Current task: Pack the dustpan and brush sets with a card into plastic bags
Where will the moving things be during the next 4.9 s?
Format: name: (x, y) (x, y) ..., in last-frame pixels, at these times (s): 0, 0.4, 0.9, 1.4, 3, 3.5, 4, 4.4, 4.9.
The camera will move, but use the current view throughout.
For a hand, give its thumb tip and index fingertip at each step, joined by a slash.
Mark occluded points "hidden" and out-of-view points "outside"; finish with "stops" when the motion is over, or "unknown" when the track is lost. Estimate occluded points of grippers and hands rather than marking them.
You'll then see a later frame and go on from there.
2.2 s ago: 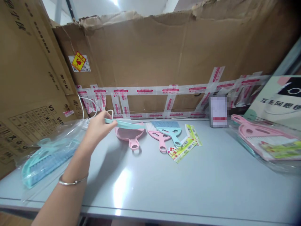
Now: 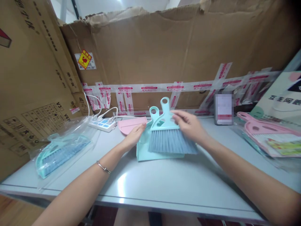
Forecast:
teal dustpan: (153, 143) (160, 144) (161, 143) (159, 142) hidden (150, 129) (151, 130) (150, 122) (156, 127)
teal brush with blue bristles: (168, 131) (159, 136) (160, 138) (159, 138) hidden (149, 125) (150, 125) (148, 117) (154, 123)
yellow-green printed card: (196, 132) (196, 132) (196, 132) (196, 132) (158, 136) (154, 134) (155, 132) (152, 121) (158, 128)
left hand: (148, 122)/(154, 125) (157, 134)/(155, 125) (155, 134)/(155, 126) (154, 134)/(154, 130) unknown
right hand: (173, 116)/(169, 116) (164, 122)/(163, 121) (152, 118)/(152, 119) (151, 118)/(153, 118) (165, 125)/(166, 119) (159, 129)/(167, 124) (158, 128)/(167, 124) (163, 119)/(170, 120) (159, 125)/(162, 126)

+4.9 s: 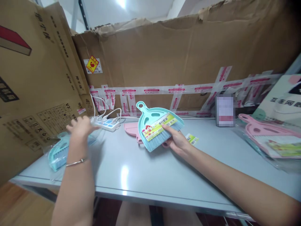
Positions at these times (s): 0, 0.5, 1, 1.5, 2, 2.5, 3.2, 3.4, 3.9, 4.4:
teal dustpan: (158, 126) (160, 127) (176, 114) (174, 116) (161, 135) (164, 133) (159, 140) (165, 129) (166, 126) (164, 122)
teal brush with blue bristles: (156, 122) (158, 123) (174, 111) (172, 112) (158, 133) (162, 128) (158, 136) (164, 125) (164, 122) (162, 119)
yellow-green printed card: (159, 126) (160, 127) (177, 114) (175, 116) (164, 133) (164, 131) (158, 143) (166, 134) (167, 130) (164, 123)
clear plastic bag: hidden (85, 129) (135, 123) (137, 123) (140, 115) (153, 114) (156, 127) (162, 120) stops
left hand: (101, 124)/(90, 120) (93, 123)/(88, 125) (143, 132)/(143, 135) (134, 131)/(135, 132) (130, 118)/(131, 119) (150, 126)/(149, 128) (155, 128)/(154, 131) (157, 128)/(155, 127) (146, 121)/(151, 124) (157, 130)/(156, 125)
right hand: (161, 124)/(164, 125) (162, 125)/(163, 125) (178, 113)/(179, 109) (176, 115)/(176, 111) (165, 129)/(163, 126) (166, 128)/(167, 126) (161, 136)/(160, 129) (167, 130)/(167, 123) (169, 127)/(170, 121) (168, 125)/(166, 122)

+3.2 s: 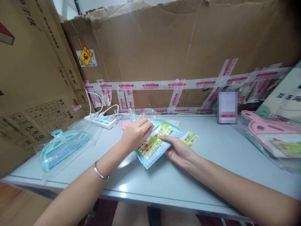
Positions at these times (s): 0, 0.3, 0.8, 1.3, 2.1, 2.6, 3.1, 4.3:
teal dustpan: (156, 139) (163, 127) (164, 124) (162, 120) (157, 116) (158, 115) (156, 116) (156, 112)
teal brush with blue bristles: (156, 135) (162, 123) (162, 120) (160, 117) (157, 113) (158, 112) (157, 114) (156, 110)
yellow-green printed card: (155, 141) (164, 132) (165, 128) (162, 121) (158, 118) (160, 116) (159, 118) (158, 118)
clear plastic bag: (153, 126) (159, 118) (163, 120) (162, 119) (158, 116) (159, 116) (158, 118) (157, 113)
left hand: (152, 127)/(151, 130) (154, 127)/(153, 125) (143, 119)/(149, 123) (154, 129)/(153, 123) (150, 131)/(146, 110) (148, 140)/(139, 106) (149, 127)/(146, 117) (146, 122)/(143, 119)
right hand: (158, 135)/(158, 127) (166, 129)/(165, 121) (167, 126)/(168, 119) (167, 123)/(164, 120) (169, 124)/(167, 120) (172, 125)/(170, 122) (167, 123)/(164, 120) (169, 120)/(176, 116)

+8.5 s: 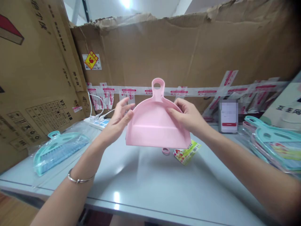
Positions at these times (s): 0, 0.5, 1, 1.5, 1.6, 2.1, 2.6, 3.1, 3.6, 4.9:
pink dustpan: (158, 124) (152, 137) (149, 134) (149, 137) (151, 139) (160, 148) (164, 152) (163, 154) (158, 154) (158, 152)
pink brush with white bristles: (166, 149) (176, 134) (186, 119) (196, 105) (186, 115) (162, 139) (163, 141) (162, 143) (157, 144) (158, 146)
left hand: (133, 111)/(130, 99) (136, 128)/(140, 124) (135, 126)/(137, 123) (137, 129)/(142, 120) (140, 131)/(145, 122) (152, 127)/(155, 126) (157, 134)/(157, 129) (157, 135)/(155, 133) (152, 131)/(155, 134) (153, 133)/(153, 133)

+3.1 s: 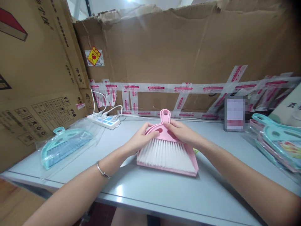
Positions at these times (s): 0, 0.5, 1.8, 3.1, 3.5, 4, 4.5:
pink dustpan: (166, 150) (160, 150) (161, 148) (157, 134) (156, 132) (165, 130) (161, 138)
pink brush with white bristles: (166, 140) (160, 141) (161, 143) (156, 129) (155, 127) (163, 124) (158, 132)
yellow-green printed card: (196, 151) (196, 151) (194, 146) (163, 137) (162, 133) (170, 129) (169, 138)
left hand: (160, 131)/(158, 130) (155, 128)/(158, 131) (156, 129)/(156, 130) (158, 135)/(155, 124) (153, 131)/(152, 121) (154, 126)/(150, 115) (97, 125)/(88, 126)
right hand: (161, 122)/(162, 129) (157, 123)/(159, 131) (194, 146)/(197, 141) (164, 134)/(166, 131) (168, 129)/(179, 122) (168, 128)/(168, 122) (165, 132)/(163, 127)

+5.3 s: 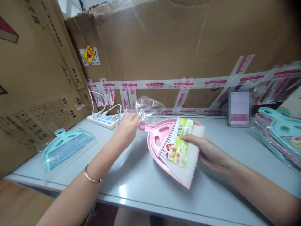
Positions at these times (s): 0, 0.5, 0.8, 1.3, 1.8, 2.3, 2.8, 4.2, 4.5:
pink dustpan: (172, 147) (171, 139) (174, 133) (175, 130) (166, 130) (167, 134) (162, 126) (162, 125) (166, 126)
pink brush with white bristles: (168, 142) (167, 134) (171, 128) (172, 126) (165, 126) (166, 129) (160, 121) (162, 121) (166, 121)
yellow-green printed card: (180, 142) (172, 144) (176, 139) (176, 137) (166, 135) (163, 132) (159, 126) (161, 128) (163, 132)
clear plastic bag: (146, 110) (160, 123) (164, 122) (166, 125) (163, 126) (166, 129) (161, 124) (162, 125) (166, 127)
left hand: (134, 123)/(142, 119) (157, 136)/(169, 125) (155, 128)/(149, 111) (162, 129)/(167, 132) (158, 139)/(158, 130) (155, 132)/(155, 131) (153, 127)/(155, 127) (153, 132)/(155, 131) (159, 135)/(161, 134)
right hand: (178, 136)/(174, 131) (174, 139)/(172, 130) (175, 137)/(174, 127) (177, 135)/(178, 126) (182, 128)/(176, 126) (176, 133)/(172, 131) (174, 136)/(172, 135) (180, 133)/(192, 120) (168, 150)/(165, 143)

